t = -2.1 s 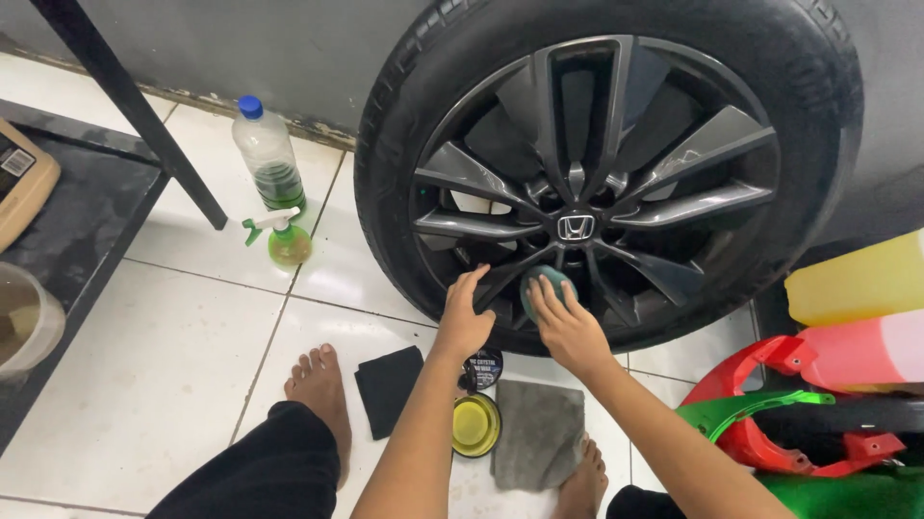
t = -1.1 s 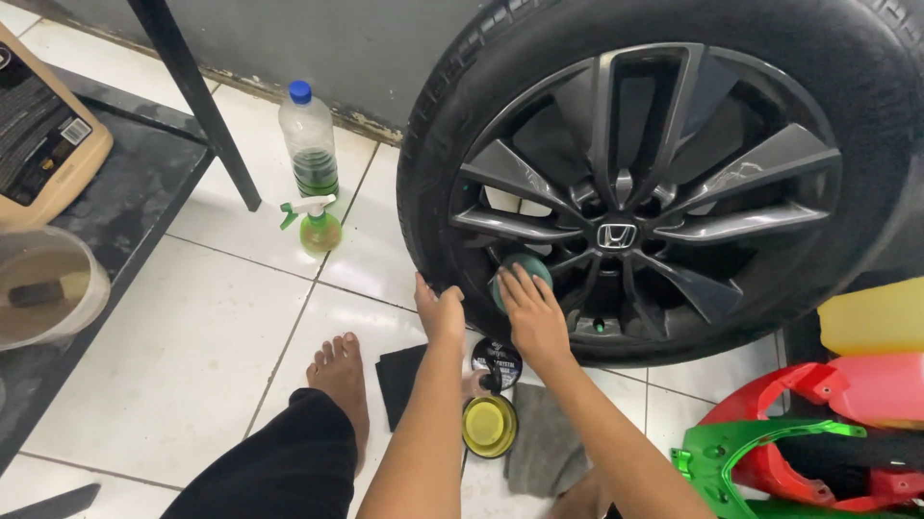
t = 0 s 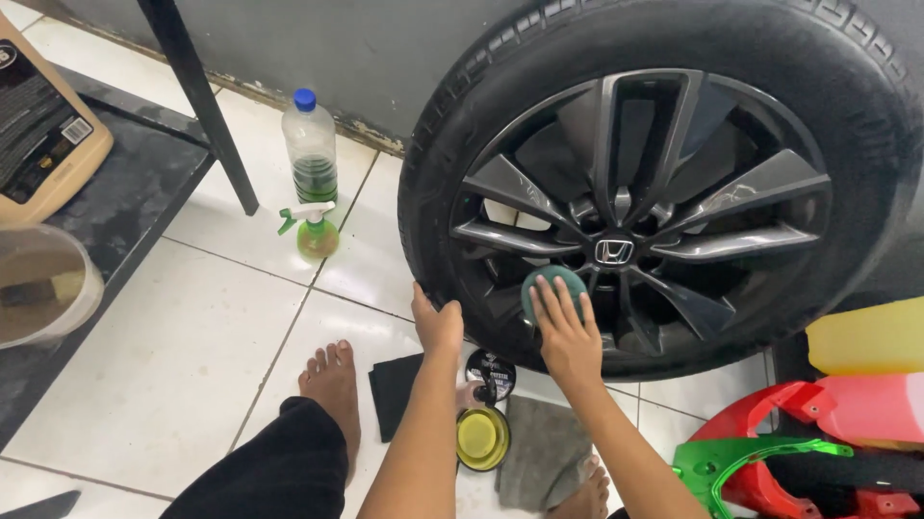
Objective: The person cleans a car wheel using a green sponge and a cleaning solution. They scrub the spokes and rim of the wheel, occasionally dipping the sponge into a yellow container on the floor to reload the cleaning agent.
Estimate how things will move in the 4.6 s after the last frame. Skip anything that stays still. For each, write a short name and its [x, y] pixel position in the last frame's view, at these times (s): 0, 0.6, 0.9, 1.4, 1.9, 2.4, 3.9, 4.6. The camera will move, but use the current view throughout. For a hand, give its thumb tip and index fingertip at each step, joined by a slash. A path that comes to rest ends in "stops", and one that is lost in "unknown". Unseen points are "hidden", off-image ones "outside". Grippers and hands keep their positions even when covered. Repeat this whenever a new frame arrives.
round green sponge pad: [553, 296] [546, 299] [577, 288] [537, 290] [512, 282] [484, 314] [510, 249] [514, 252]
right hand: [549, 321]/[532, 291] [537, 323]/[523, 293] [575, 316]/[560, 277] [529, 311]/[523, 278] [495, 310]/[490, 286] [491, 332]/[475, 308] [509, 284]/[490, 241] [516, 279]/[493, 249]

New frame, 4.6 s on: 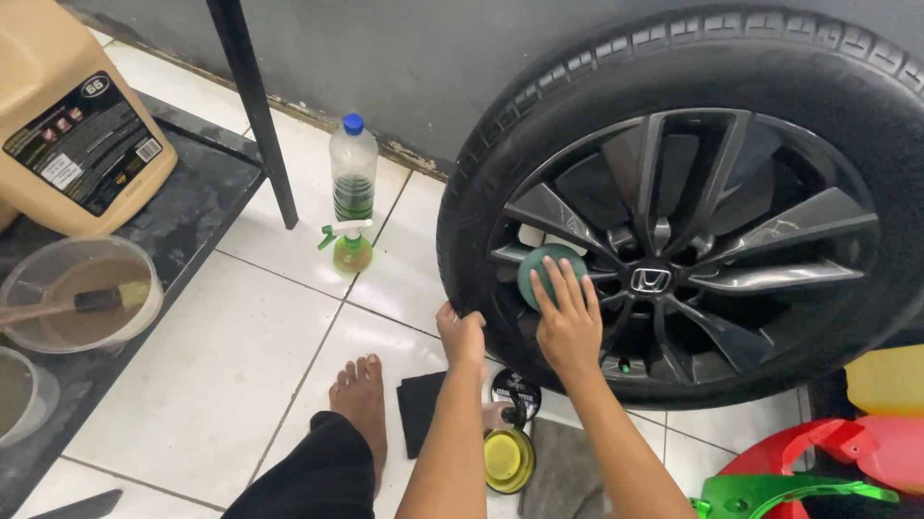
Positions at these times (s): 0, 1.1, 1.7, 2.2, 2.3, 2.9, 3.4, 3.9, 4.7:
round green sponge pad: [552, 277] [571, 284] [524, 303] [513, 322] [514, 319] [508, 314] [532, 316] [538, 340] [590, 321]
right hand: [553, 303]/[531, 274] [574, 314]/[550, 285] [527, 325]/[505, 300] [522, 343]/[499, 323] [524, 340]/[499, 319] [514, 331]/[490, 310] [528, 336]/[511, 313] [532, 360]/[520, 343] [586, 345]/[571, 316]

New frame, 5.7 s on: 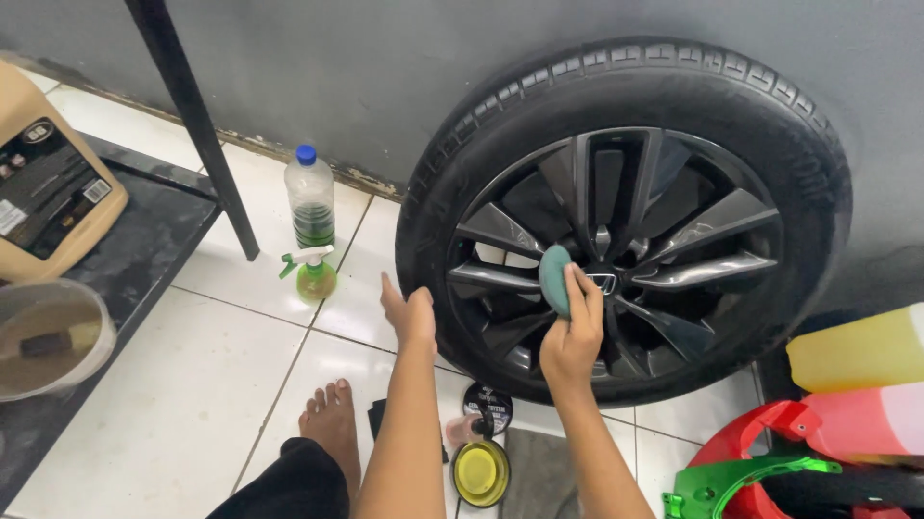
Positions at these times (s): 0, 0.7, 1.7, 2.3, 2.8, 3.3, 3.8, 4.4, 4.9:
round green sponge pad: [557, 280] [530, 244] [526, 259] [543, 265] [557, 289] [580, 277] [636, 250] [579, 247] [577, 233]
right hand: [576, 315]/[564, 266] [519, 270]/[525, 226] [522, 287]/[508, 253] [533, 296]/[532, 253] [552, 316]/[547, 277] [598, 308]/[597, 262] [640, 273]/[659, 230] [578, 272]/[571, 235] [580, 260]/[569, 221]

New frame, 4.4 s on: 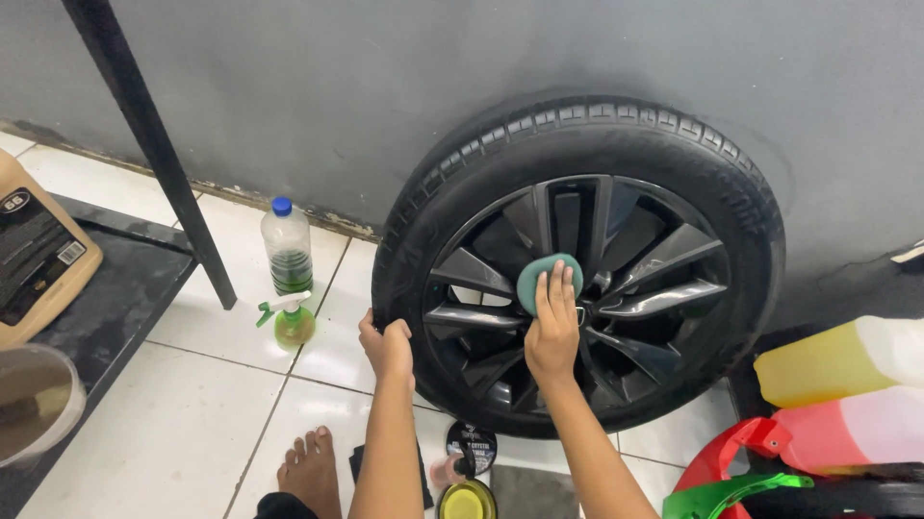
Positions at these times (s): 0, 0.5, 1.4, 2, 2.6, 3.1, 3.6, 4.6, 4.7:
round green sponge pad: [549, 284] [545, 272] [540, 250] [470, 260] [465, 263] [473, 273] [508, 280] [604, 215] [612, 210]
left hand: [413, 338]/[378, 313] [413, 339]/[379, 313] [410, 337]/[378, 313] [412, 339]/[379, 314] [409, 340]/[376, 315] [408, 340]/[376, 315] [410, 342]/[375, 315] [530, 303]/[520, 280] [516, 322]/[514, 288]
right hand: [549, 307]/[540, 273] [550, 296]/[537, 261] [543, 275]/[519, 242] [469, 289]/[455, 251] [474, 288]/[453, 252] [478, 299]/[461, 257] [532, 306]/[508, 268] [611, 244]/[577, 214] [616, 237]/[588, 204]

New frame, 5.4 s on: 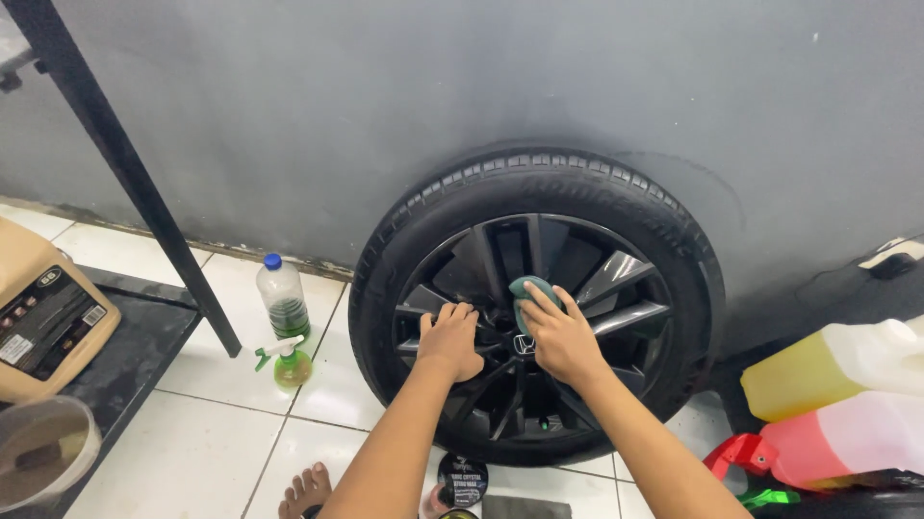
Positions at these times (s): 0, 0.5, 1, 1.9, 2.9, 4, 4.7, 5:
round green sponge pad: [534, 301] [529, 301] [514, 327] [543, 269] [538, 284] [557, 270] [560, 304] [564, 309]
left hand: [461, 354]/[475, 313] [473, 348]/[478, 302] [484, 339]/[477, 296] [478, 340]/[476, 296] [486, 345]/[477, 296] stops
right hand: [542, 332]/[521, 314] [540, 324]/[518, 308] [533, 343]/[514, 331] [555, 296]/[527, 276] [549, 311]/[526, 284] [554, 291]/[561, 254] [562, 319]/[542, 296] [576, 330]/[559, 321]

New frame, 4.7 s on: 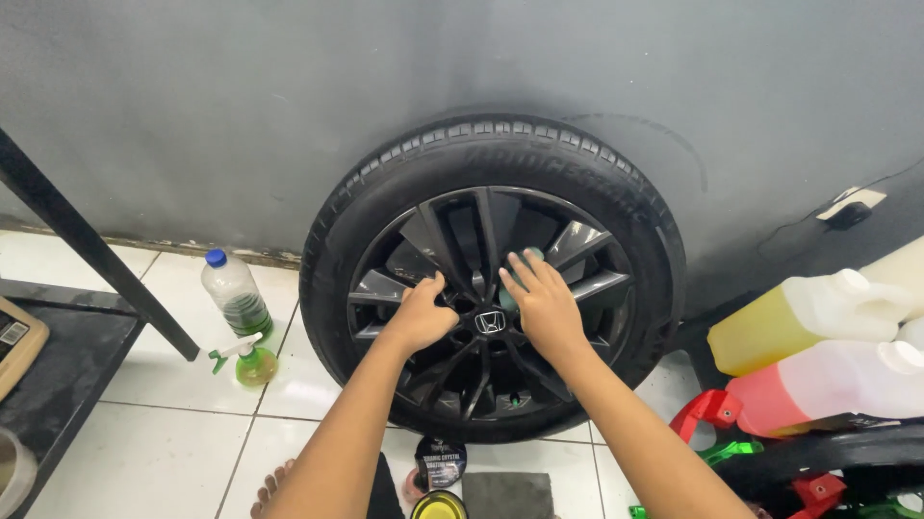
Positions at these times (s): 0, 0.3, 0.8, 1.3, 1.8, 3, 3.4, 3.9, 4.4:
round green sponge pad: [523, 278] [527, 283] [532, 293] [568, 253] [551, 273] [552, 273] [544, 280] [544, 290] [573, 266]
right hand: [525, 294]/[503, 272] [541, 304]/[523, 296] [547, 310]/[523, 300] [582, 277]/[561, 253] [564, 298]/[540, 277] [563, 306]/[540, 272] [561, 311]/[532, 287] [565, 315]/[537, 293] [591, 295]/[567, 266]

